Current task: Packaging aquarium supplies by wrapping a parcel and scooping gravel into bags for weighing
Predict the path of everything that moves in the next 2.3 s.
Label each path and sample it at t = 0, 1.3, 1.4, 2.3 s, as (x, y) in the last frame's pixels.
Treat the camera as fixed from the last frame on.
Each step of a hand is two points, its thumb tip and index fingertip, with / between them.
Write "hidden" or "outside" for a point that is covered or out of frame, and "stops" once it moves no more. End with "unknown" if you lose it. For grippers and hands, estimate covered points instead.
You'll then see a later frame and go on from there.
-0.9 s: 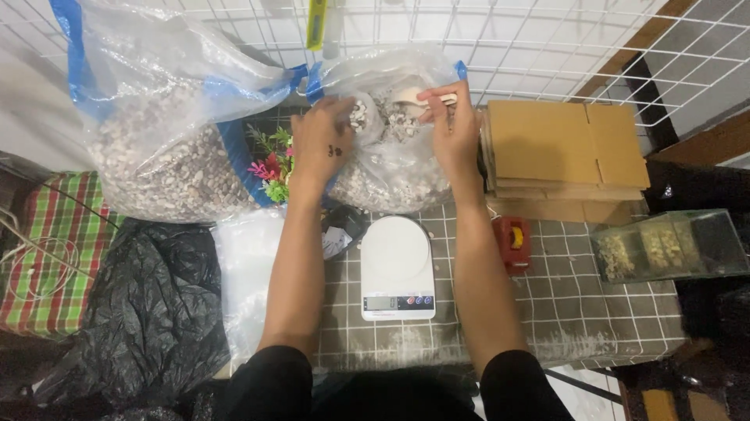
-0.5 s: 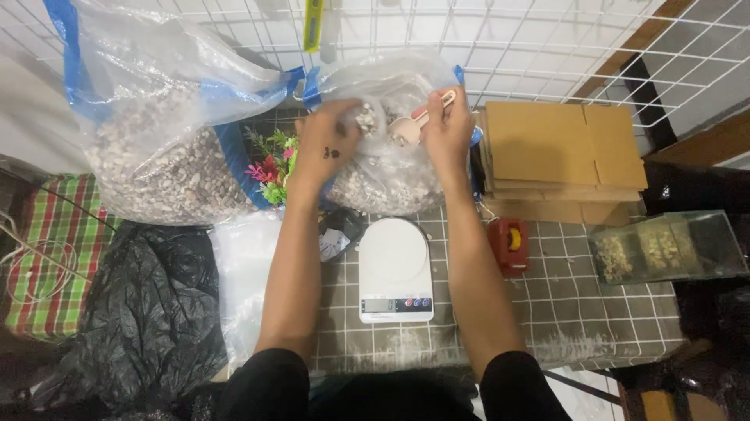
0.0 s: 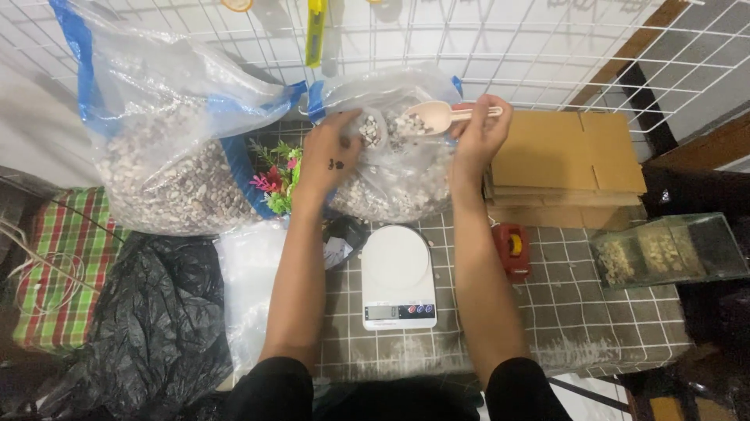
cream plastic scoop: (443, 116) (407, 107) (415, 115) hidden
left hand: (358, 141)/(364, 116) (355, 131)/(361, 108) (352, 126)/(357, 103) (362, 128)/(364, 107)
right hand: (483, 97)/(485, 94) (416, 107)/(416, 109) (422, 102)/(420, 105) (385, 125)/(385, 124)

